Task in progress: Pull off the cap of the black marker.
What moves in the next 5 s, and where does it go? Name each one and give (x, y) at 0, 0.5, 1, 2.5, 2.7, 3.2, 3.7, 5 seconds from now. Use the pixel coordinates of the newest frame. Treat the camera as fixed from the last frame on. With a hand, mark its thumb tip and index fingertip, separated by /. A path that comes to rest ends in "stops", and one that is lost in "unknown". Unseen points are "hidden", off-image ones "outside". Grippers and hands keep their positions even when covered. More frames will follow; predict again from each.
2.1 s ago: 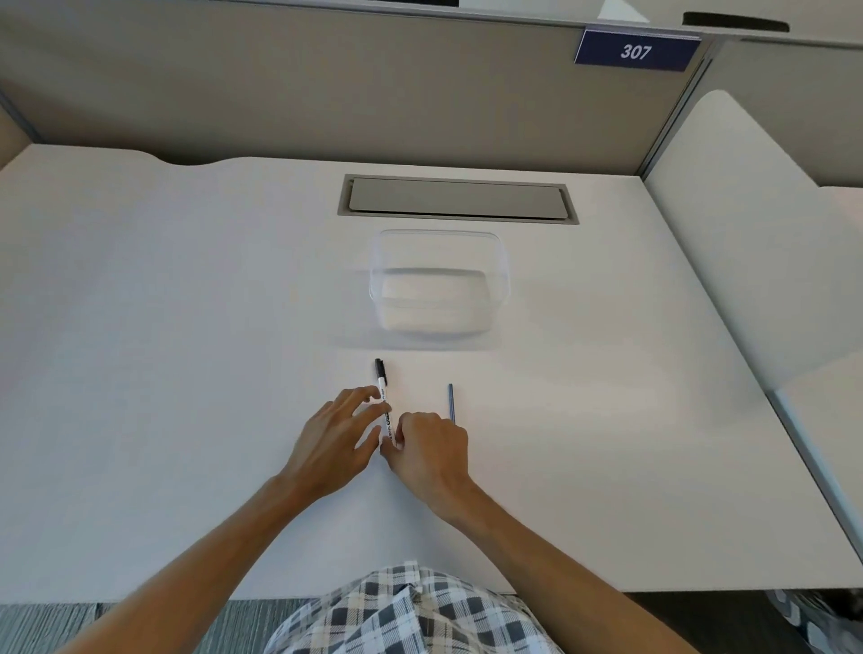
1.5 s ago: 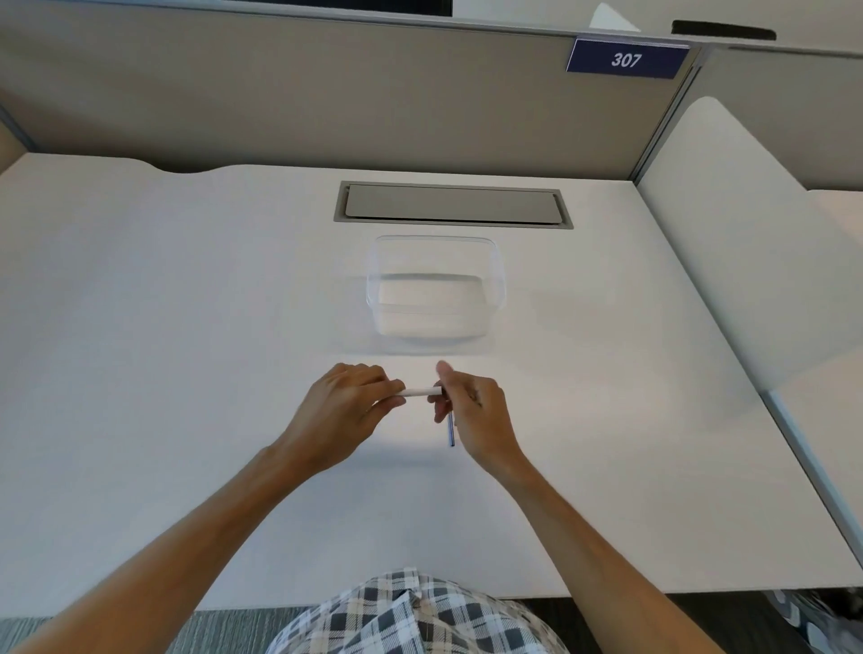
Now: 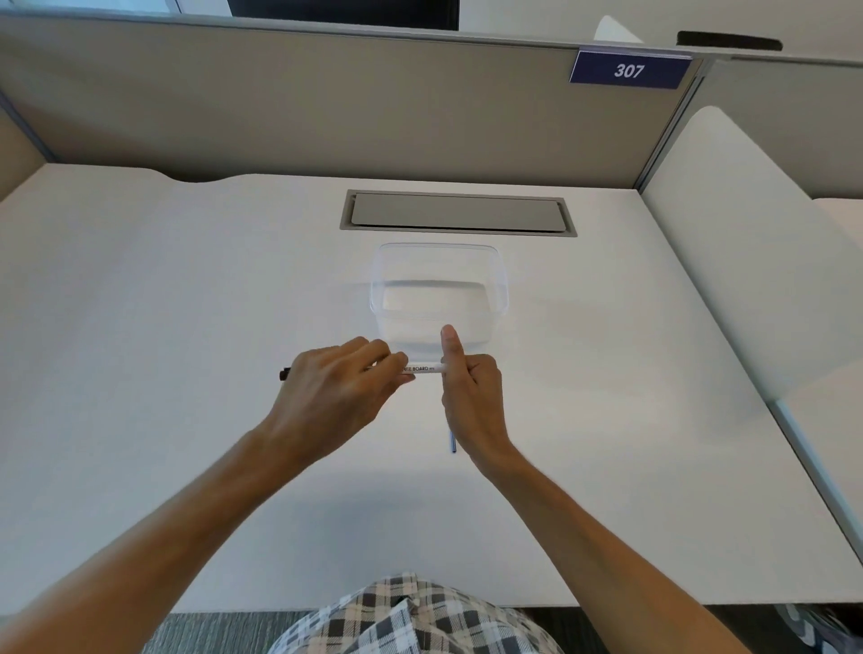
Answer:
white marker with black top: (367, 371) (376, 387) (368, 357) (349, 355) (350, 356) (353, 357) (359, 365) (354, 359)
left hand: (403, 378)/(387, 374) (407, 373)/(393, 407) (403, 369)/(388, 361) (388, 358)/(378, 363) (387, 362)/(381, 359) (393, 359)/(386, 359) (400, 363)/(397, 362) (389, 358)/(387, 361)
right hand: (445, 329)/(457, 398) (460, 316)/(466, 381) (447, 334)/(450, 388) (440, 334)/(432, 376) (433, 341)/(430, 386) (440, 334)/(430, 376) (447, 346)/(438, 376) (436, 353)/(430, 361)

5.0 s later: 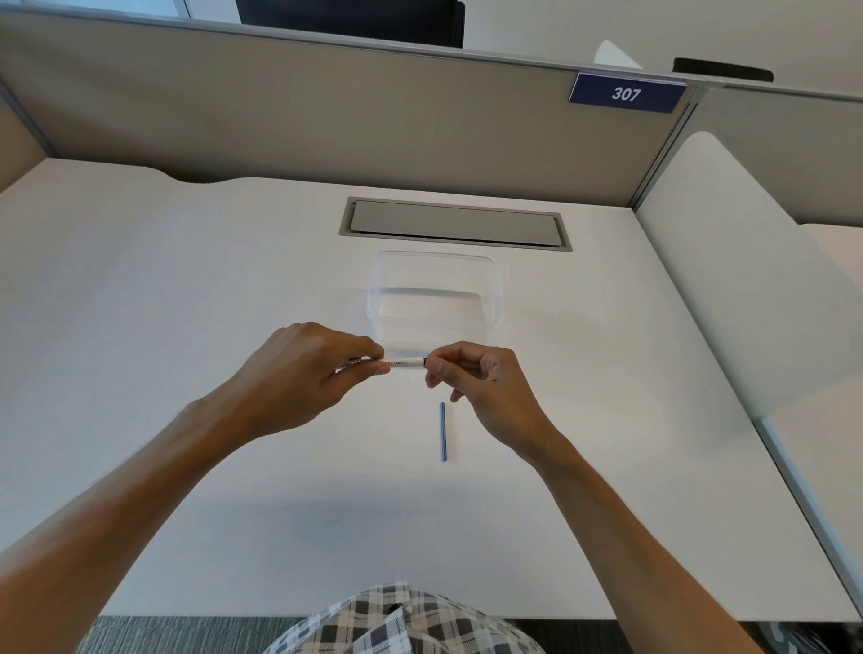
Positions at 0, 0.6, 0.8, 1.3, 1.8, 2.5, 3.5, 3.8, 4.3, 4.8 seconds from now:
left hand: (383, 363)/(381, 366) (389, 364)/(386, 367) (391, 365)/(388, 367) (388, 367)/(386, 373) (391, 361)/(390, 356) (392, 357)/(391, 357) (387, 355)/(387, 356) (391, 355)/(390, 356) (391, 358)/(390, 360) (418, 368)/(425, 347)
right hand: (429, 360)/(423, 368) (433, 362)/(429, 370) (435, 364)/(431, 367) (432, 363)/(431, 371) (441, 340)/(431, 380) (439, 337)/(431, 375) (433, 355)/(431, 359) (438, 338)/(436, 370) (433, 339)/(435, 375) (429, 323)/(441, 384)

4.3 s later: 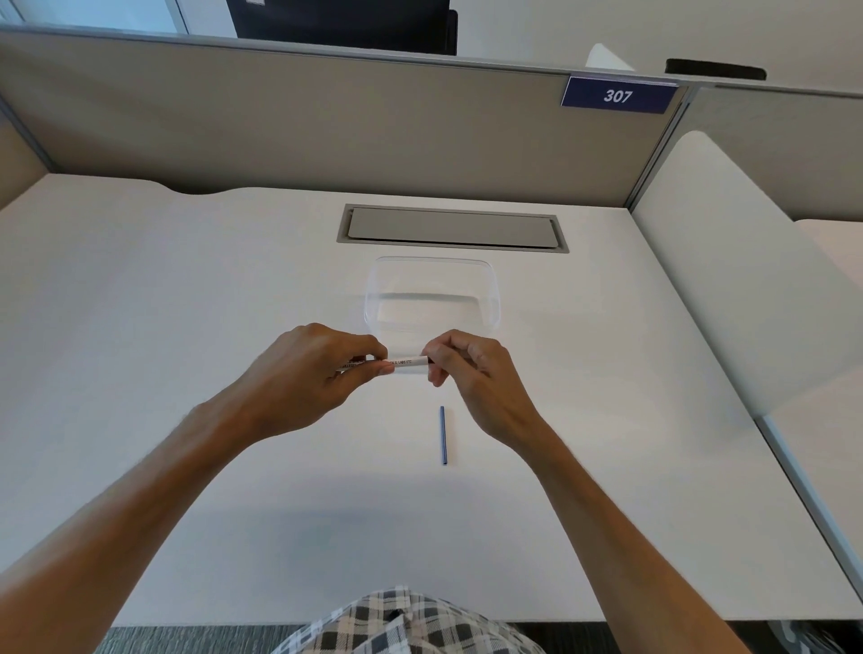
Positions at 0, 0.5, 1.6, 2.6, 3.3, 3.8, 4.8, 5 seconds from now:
white marker with black top: (351, 364) (347, 361) (327, 350) (321, 349) (319, 347) (324, 341) (319, 346) (319, 347)
slim black marker end cap: (431, 360) hidden (421, 347) (419, 345) (421, 344) (430, 346) (425, 352) (424, 352)
left hand: (387, 363)/(386, 366) (414, 372)/(421, 351) (401, 351)/(419, 355) (386, 342)/(406, 346) (379, 345)/(386, 347) (383, 346)/(396, 338) (378, 353)/(393, 349) (377, 354)/(392, 349)
right hand: (429, 343)/(432, 379) (425, 328)/(438, 388) (434, 317)/(436, 376) (430, 333)/(422, 365) (433, 330)/(427, 361) (439, 329)/(434, 347) (435, 341)/(427, 363) (432, 350)/(426, 356)

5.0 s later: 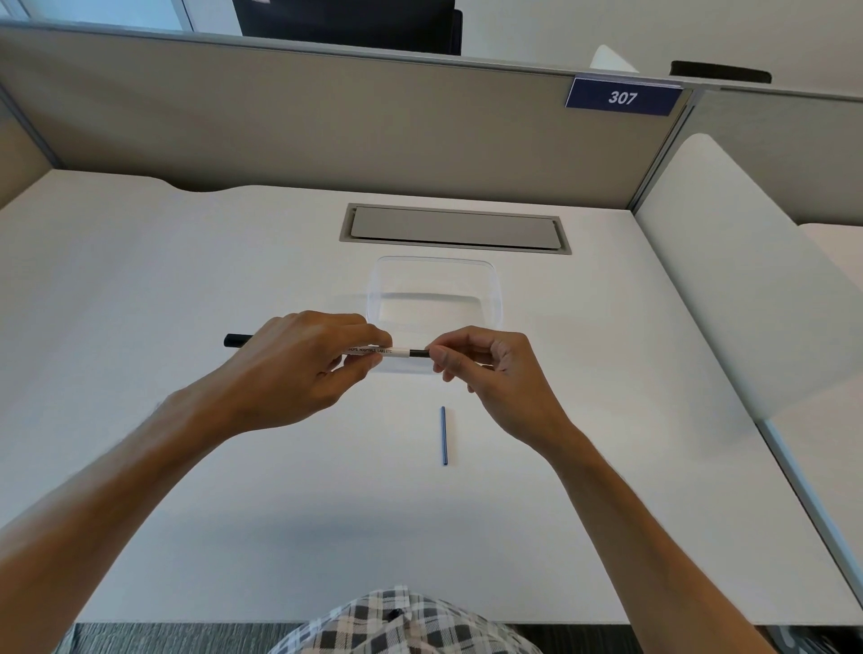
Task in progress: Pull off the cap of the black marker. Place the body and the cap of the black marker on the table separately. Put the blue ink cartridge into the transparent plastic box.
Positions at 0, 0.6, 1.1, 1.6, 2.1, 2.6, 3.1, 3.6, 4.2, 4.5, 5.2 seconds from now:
white marker with black top: (321, 347) (322, 350) (320, 350) (314, 363) (314, 374) (298, 374) (295, 378) (319, 381) (350, 380) (356, 392) (428, 379)
slim black marker end cap: (426, 353) (429, 355) (426, 361) (429, 377) (405, 421) (404, 423) (394, 426) stops
left hand: (379, 354)/(394, 350) (382, 356)/(395, 354) (376, 358)/(394, 355) (369, 367)/(382, 367) (368, 378)/(379, 377) (350, 378)/(363, 376) (349, 382)/(361, 382) (350, 383)/(360, 382) (357, 382)/(369, 381) (369, 392)/(378, 393) (292, 386)/(295, 364)
right hand: (434, 351)/(427, 357) (440, 343)/(430, 360) (436, 363)/(434, 358) (438, 394)/(439, 395) (407, 425)/(412, 437) (403, 431)/(413, 444) (399, 392)/(393, 405) (405, 373)/(392, 387) (422, 387)/(419, 379) (395, 405)/(394, 391) (414, 409)/(418, 406)

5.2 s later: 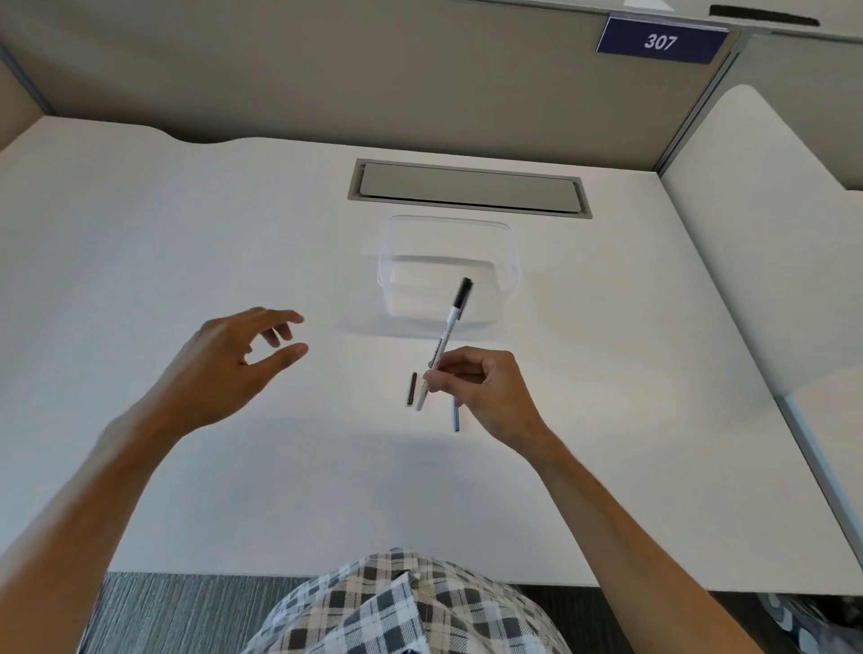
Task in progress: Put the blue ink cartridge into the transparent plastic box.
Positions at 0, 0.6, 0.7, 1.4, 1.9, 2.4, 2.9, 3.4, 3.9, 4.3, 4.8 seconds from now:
white marker with black top: (444, 344) (415, 362) (408, 361) (396, 366) (379, 387) (387, 363) (386, 378) (385, 368) (387, 372) (384, 373) (387, 382)
left hand: (304, 348)/(306, 326) (319, 409)/(306, 368) stops
right hand: (429, 374)/(433, 372) (398, 383)/(398, 385) (392, 381)/(392, 384) (388, 381)/(388, 387) (383, 401)/(384, 398) (384, 381)/(384, 380) (385, 392)/(388, 391) (384, 383)/(387, 381) (386, 387)/(390, 388) (383, 377)/(387, 376) (387, 395)/(391, 394)

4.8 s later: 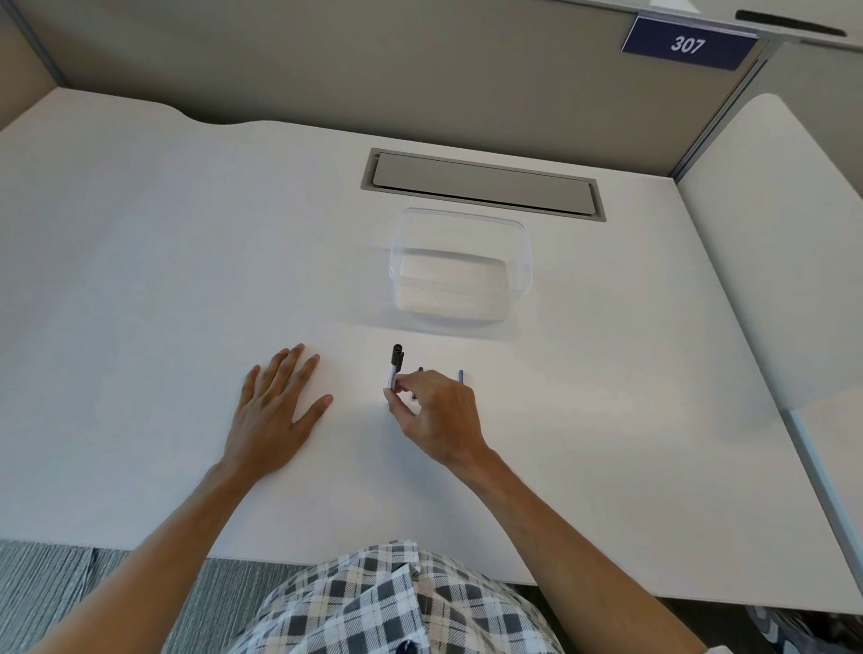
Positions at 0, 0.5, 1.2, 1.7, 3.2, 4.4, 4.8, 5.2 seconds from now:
white marker with black top: (394, 375) (421, 343) (381, 379) (390, 358) (401, 360) (322, 418) (317, 414) (323, 404)
blue ink cartridge: hidden hidden hidden (384, 397) (386, 385) (381, 369) (419, 289) (441, 275)
left hand: (321, 397)/(311, 355) (320, 398)/(311, 356) (322, 398)/(311, 356) (322, 398)/(311, 355) (347, 392)/(337, 357) (319, 421)/(318, 418) (317, 416)/(317, 415) (321, 411)/(320, 408)
right hand: (393, 389)/(396, 387) (406, 360)/(399, 364) (388, 393)/(387, 389) (391, 380)/(389, 375) (410, 374)/(413, 372) (387, 372)/(393, 377) (428, 288)/(429, 287) (456, 219)/(457, 217)

